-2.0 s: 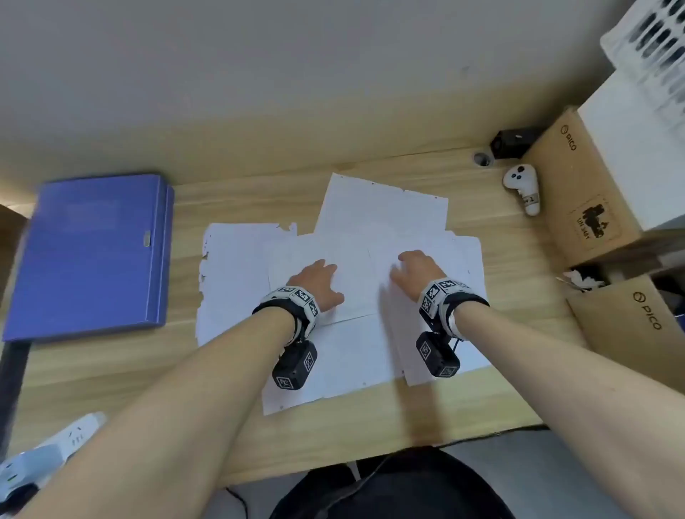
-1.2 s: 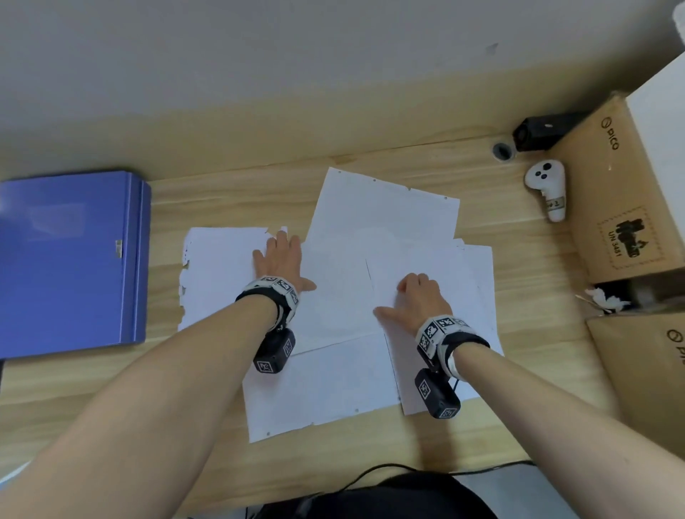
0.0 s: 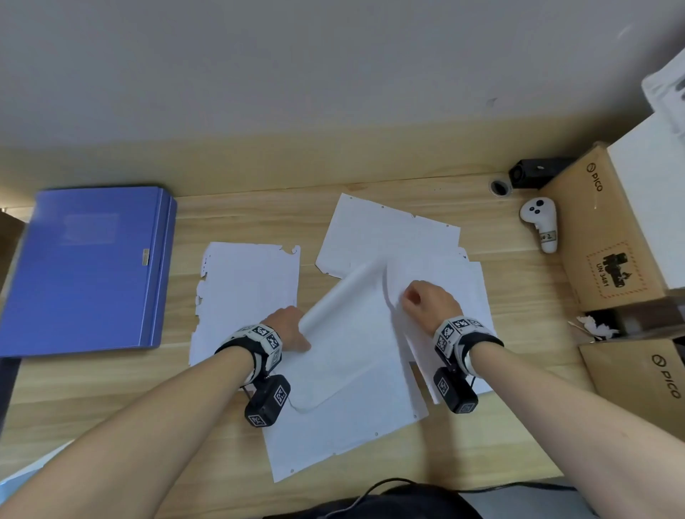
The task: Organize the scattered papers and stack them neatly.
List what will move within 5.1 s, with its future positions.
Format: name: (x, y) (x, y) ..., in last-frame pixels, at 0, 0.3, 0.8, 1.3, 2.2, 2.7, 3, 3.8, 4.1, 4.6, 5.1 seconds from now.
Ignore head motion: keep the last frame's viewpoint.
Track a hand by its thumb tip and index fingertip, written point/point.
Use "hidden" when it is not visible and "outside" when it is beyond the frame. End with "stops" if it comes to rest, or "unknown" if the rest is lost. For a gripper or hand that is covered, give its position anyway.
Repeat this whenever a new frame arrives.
torn-edged text sheet: (246, 300) (246, 300) (246, 300) (246, 300) (246, 300) (246, 300) (246, 313) (247, 303) (244, 294) (249, 209) (307, 291)
white sheet with small diagram: (391, 238) (391, 238) (391, 238) (391, 238) (391, 238) (391, 238) (391, 238) (376, 222) (373, 232) (370, 206) (370, 198)
white sheet with printed table: (441, 321) (440, 329) (435, 335) (432, 329) (432, 232) (379, 310) (373, 320) (380, 351) stops
white sheets with printed picture: (342, 340) (356, 349) (356, 352) (340, 251) (356, 323) (294, 370) stops
left hand: (309, 347)/(304, 333) (321, 357)/(315, 310) (323, 361)/(311, 333) (281, 242)/(287, 242) (333, 371)/(340, 368) (304, 392)/(291, 397) (256, 339)/(252, 350) (234, 294)/(192, 258) (220, 280)/(205, 260) (236, 198)/(247, 190) (320, 334)/(334, 314)
right hand: (407, 299)/(408, 302) (449, 313)/(486, 297) (467, 314)/(478, 311) (483, 315)/(479, 315) (469, 238)/(476, 247) (363, 375)/(362, 375) (337, 379)/(356, 381) (356, 219)/(349, 199) (347, 230)/(347, 208) (379, 174)/(380, 175) (402, 202)/(408, 209)

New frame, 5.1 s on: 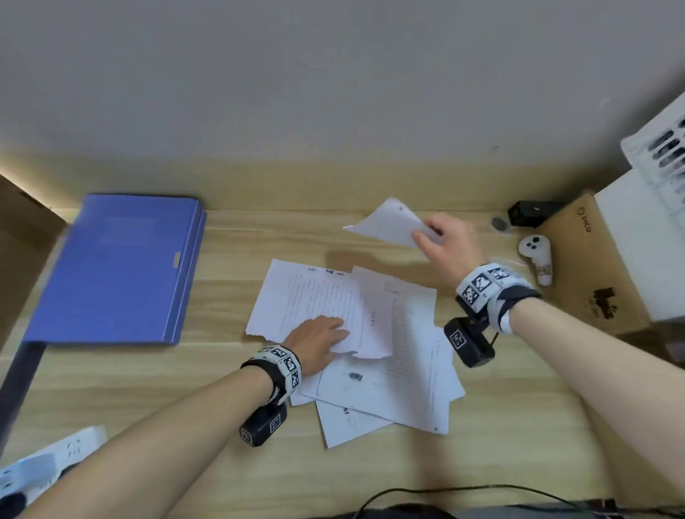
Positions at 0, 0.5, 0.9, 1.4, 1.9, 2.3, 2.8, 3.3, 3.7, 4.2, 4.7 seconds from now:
torn-edged text sheet: (321, 308) (286, 301) (286, 301) (293, 294) (334, 320) (311, 302) (305, 280) (323, 267) (356, 301) (305, 275) (288, 294)
white sheet with small diagram: (392, 225) (349, 336) (336, 332) (343, 305) (430, 308) (426, 294) (405, 294) (403, 290) (413, 255) hidden hidden
white sheet with printed table: (394, 364) (394, 364) (394, 364) (394, 364) (394, 364) (394, 364) (394, 364) (394, 364) (394, 364) (381, 356) (379, 360)
left hand: (332, 348)/(345, 332) (281, 350)/(288, 344) (259, 332)/(252, 319) (285, 296)/(288, 276) (318, 308)/(318, 282) (283, 277)/(281, 271) (266, 260)/(271, 257) (282, 273)/(287, 274) (323, 302)/(322, 298) (278, 281)/(275, 280) (243, 300)/(251, 300)
right hand: (418, 231)/(422, 238) (339, 370)/(339, 368) (347, 312)/(343, 295) (357, 295)/(360, 290) (449, 308)/(453, 314) (449, 306)/(448, 311) (433, 306)/(430, 309) (423, 303)/(421, 308) (394, 309)/(394, 313) (416, 311)/(423, 308) (412, 329)/(429, 321)

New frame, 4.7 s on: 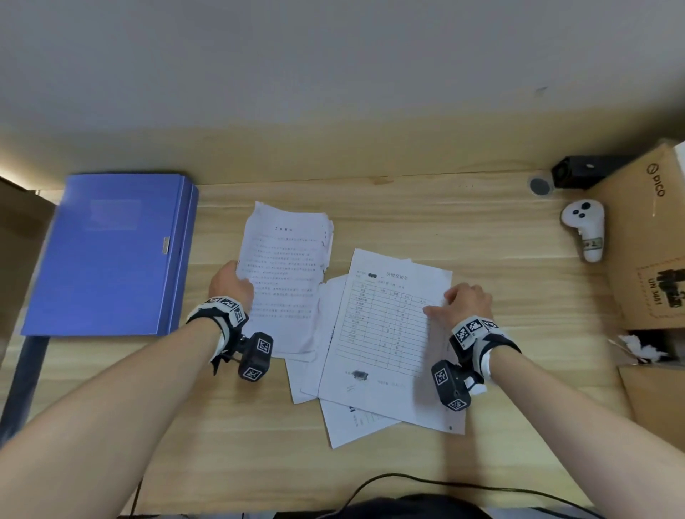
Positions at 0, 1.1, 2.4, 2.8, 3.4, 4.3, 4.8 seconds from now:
torn-edged text sheet: (283, 278) (250, 272) (250, 272) (250, 272) (250, 272) (250, 272) (255, 285)
white sheet with printed table: (392, 338) (399, 376) (363, 347) (398, 322) (420, 359) (374, 349) (382, 310)
white sheets with printed picture: (316, 348) (346, 312) (287, 359) (328, 294) (353, 314) (341, 264) (354, 212)
left hand: (240, 282)/(248, 281) (308, 340)/(335, 322) (265, 343)/(271, 313) (306, 316)/(305, 293) (318, 321)/(316, 318) (300, 271)/(301, 260) (288, 313)/(297, 289)
right hand: (427, 310)/(448, 300) (412, 320)/(413, 323) (353, 296)/(351, 294) (419, 271)/(427, 269) (440, 312)/(443, 301) (398, 303)/(400, 293) (412, 266)/(415, 258)

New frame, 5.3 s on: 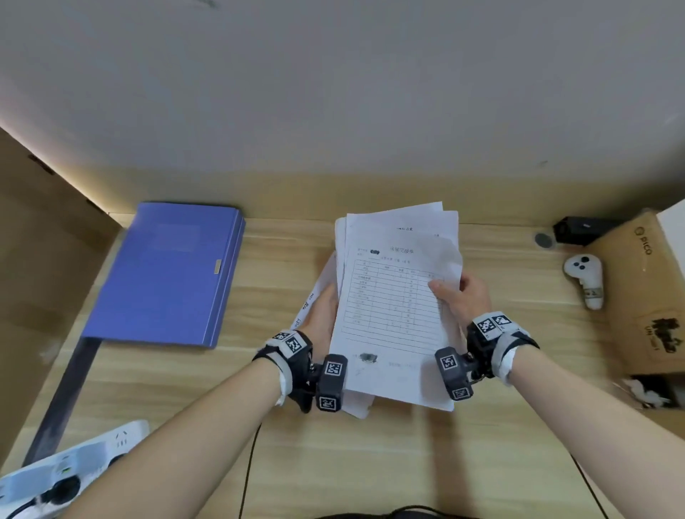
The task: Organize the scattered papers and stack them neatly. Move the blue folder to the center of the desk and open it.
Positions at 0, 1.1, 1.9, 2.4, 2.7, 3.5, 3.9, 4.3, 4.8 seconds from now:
white sheet with printed table: (396, 316) (368, 363) (386, 323) (386, 341) (385, 354) (443, 379) (448, 389) (451, 389) (454, 380)
left hand: (343, 283)/(368, 300) (331, 346)/(331, 326) (356, 315)/(354, 290) (364, 322)/(360, 310) (364, 349)/(359, 330) (407, 388)/(402, 379) (416, 394)/(411, 393) (401, 380)/(397, 385) (251, 279)/(253, 273)
right hand: (431, 284)/(435, 276) (389, 339)/(400, 335) (414, 316)/(421, 294) (411, 332)/(420, 299) (409, 363)/(416, 326) (477, 360)/(481, 354) (489, 369)/(490, 360) (495, 365)/(511, 337) (368, 313)/(366, 297)

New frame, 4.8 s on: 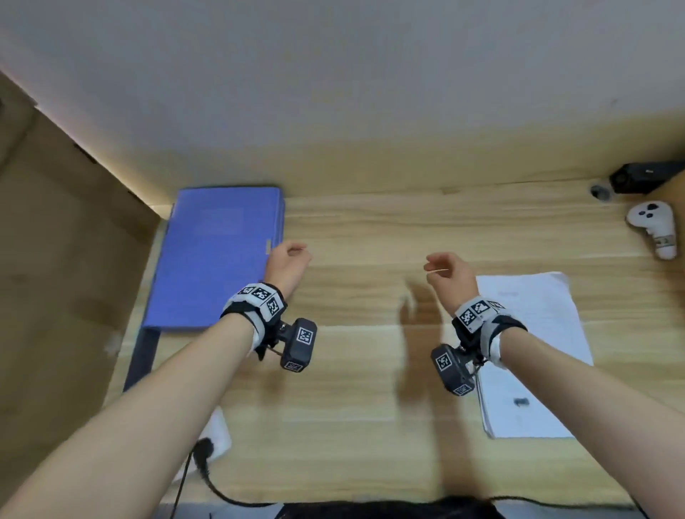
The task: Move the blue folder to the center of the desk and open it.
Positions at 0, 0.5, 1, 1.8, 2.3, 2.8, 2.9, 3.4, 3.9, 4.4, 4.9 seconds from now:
blue box folder: (214, 255) (225, 256) (235, 254) (370, 299) (377, 303) (377, 301) (377, 301) (377, 303) (386, 310) (337, 306) (321, 307)
left hand: (307, 254)/(308, 247) (185, 274)/(164, 260) (194, 273)/(167, 261) (336, 325)/(316, 300) (372, 327)/(357, 295) (425, 324)/(401, 331) (440, 320)/(412, 331) (436, 317)/(416, 330) (408, 293)/(386, 313) (262, 293)/(252, 234) (281, 348)/(281, 310)
right hand: (431, 278)/(427, 262) (292, 266)/(289, 259) (276, 290)/(276, 269) (425, 348)/(415, 319) (446, 334)/(440, 326) (468, 323)/(462, 320) (468, 320)/(461, 317) (476, 318)/(468, 316) (439, 310)/(421, 304) (416, 322)/(400, 313) (404, 345)/(405, 307)

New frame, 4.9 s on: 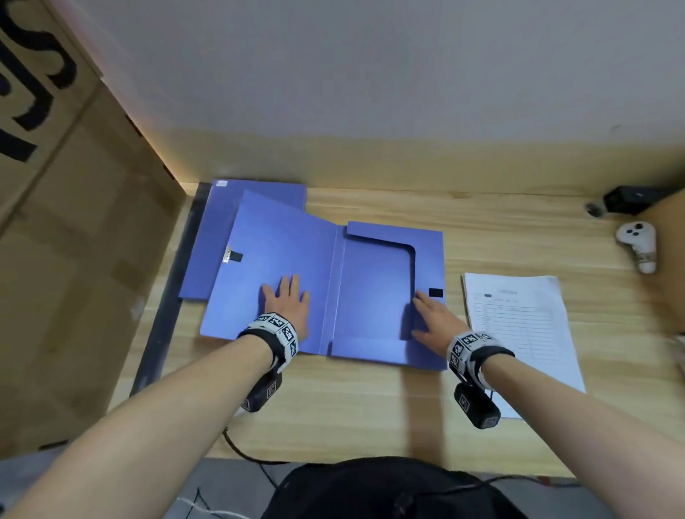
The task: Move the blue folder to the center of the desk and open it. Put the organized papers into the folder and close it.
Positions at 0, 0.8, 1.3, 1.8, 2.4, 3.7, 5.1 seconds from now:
blue box folder: (337, 291) (355, 285) stops
white sheet with printed table: (521, 337) (521, 337) (520, 344) (514, 343) (516, 348) (363, 276) (318, 278)
left hand: (302, 323)/(303, 289) (366, 302)/(357, 290) (495, 336)/(497, 323) (491, 351)/(487, 344) (493, 353)/(486, 349) (334, 285)/(336, 286) (280, 275)/(285, 283)
right hand: (413, 330)/(416, 297) (456, 308)/(449, 291) (567, 337)/(573, 321) (558, 339)/(563, 336) (559, 346)/(552, 335) (439, 281)/(441, 269) (347, 307)/(340, 271)

